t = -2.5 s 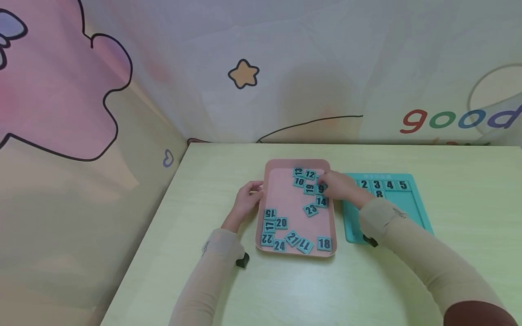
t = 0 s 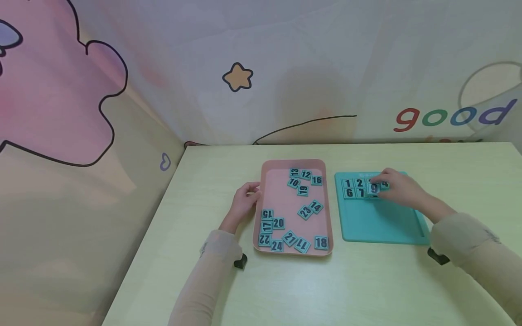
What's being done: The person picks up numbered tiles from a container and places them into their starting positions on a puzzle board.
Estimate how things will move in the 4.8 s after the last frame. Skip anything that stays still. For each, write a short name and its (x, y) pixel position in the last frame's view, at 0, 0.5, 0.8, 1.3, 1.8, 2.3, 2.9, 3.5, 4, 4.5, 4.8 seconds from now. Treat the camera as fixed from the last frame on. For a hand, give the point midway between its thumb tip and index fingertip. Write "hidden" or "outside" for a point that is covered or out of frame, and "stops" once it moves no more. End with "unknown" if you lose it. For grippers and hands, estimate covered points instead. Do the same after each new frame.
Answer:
teal number 9 tile: (374, 187) (389, 192) (391, 194) (389, 194) (388, 193) hidden hidden (387, 193) stops
right hand: (369, 187) (381, 190) (384, 191) (382, 193) (381, 191) (372, 185) (348, 188) (324, 194) (314, 191) (303, 181) (299, 181)

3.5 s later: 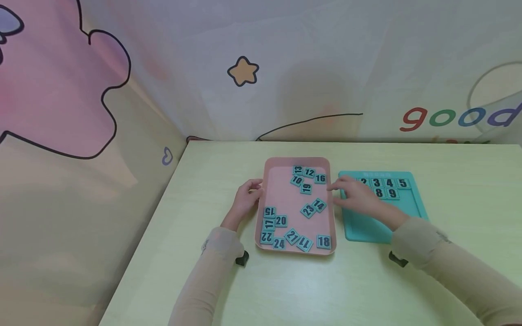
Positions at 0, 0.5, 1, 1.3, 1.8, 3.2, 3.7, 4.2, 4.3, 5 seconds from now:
teal number 10 tile: (297, 180) (297, 180) (297, 180) (297, 180) (297, 180) (312, 187) (338, 191) (364, 193) (372, 194) (404, 193)
right hand: (327, 193) (318, 190) (307, 180) (302, 179) (297, 181) (309, 185) (334, 189) (360, 191) (367, 191) (395, 191)

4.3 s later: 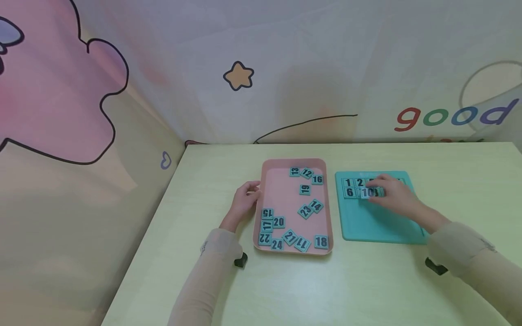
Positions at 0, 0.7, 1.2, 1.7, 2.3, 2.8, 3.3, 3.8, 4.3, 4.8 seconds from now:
teal number 10 tile: (367, 193) (399, 192) stops
right hand: (363, 191) (390, 190) (396, 191) (394, 192) (390, 187) (371, 182) (350, 185) (330, 192) (310, 215) (306, 226)

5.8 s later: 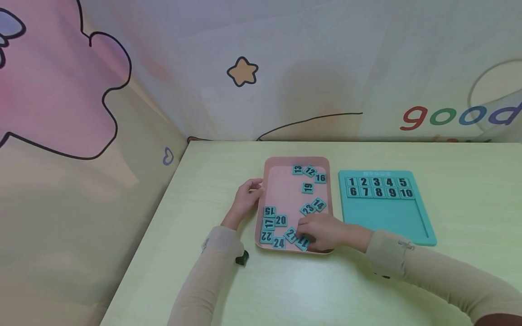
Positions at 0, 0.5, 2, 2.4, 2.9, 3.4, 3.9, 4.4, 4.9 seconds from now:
teal number 11 tile: (303, 242) (301, 239) (302, 241) (308, 219) (332, 205) (353, 203) stops
right hand: (302, 238) (298, 235) (303, 235) (308, 217) (331, 201) (351, 201) (354, 202) (351, 200) (347, 196)

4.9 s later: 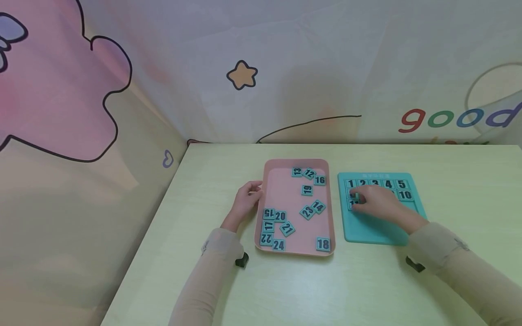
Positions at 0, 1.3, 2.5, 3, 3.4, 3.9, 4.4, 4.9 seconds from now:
teal number 12 tile: (309, 174) (310, 173) (309, 176) (319, 172) (331, 177) (352, 191) (365, 202) (369, 205)
right hand: (346, 198) (311, 172) (311, 177) (322, 174) (331, 177) (350, 189) (365, 200) (368, 202)

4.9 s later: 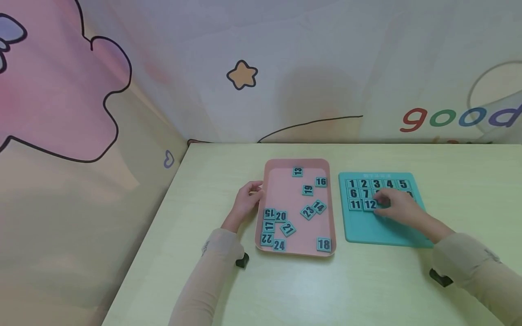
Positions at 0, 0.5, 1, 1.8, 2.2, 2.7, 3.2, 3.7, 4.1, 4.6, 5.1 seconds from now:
teal number 13 tile: (298, 172) (298, 172) (298, 172) (298, 172) (298, 172) (297, 173) (297, 174) (295, 178) (296, 180) (297, 186) (307, 187)
right hand: (369, 202) (367, 203) (360, 196) (320, 176) (306, 172) (297, 173) (297, 174) (295, 175) (296, 178) (297, 184) (308, 184)

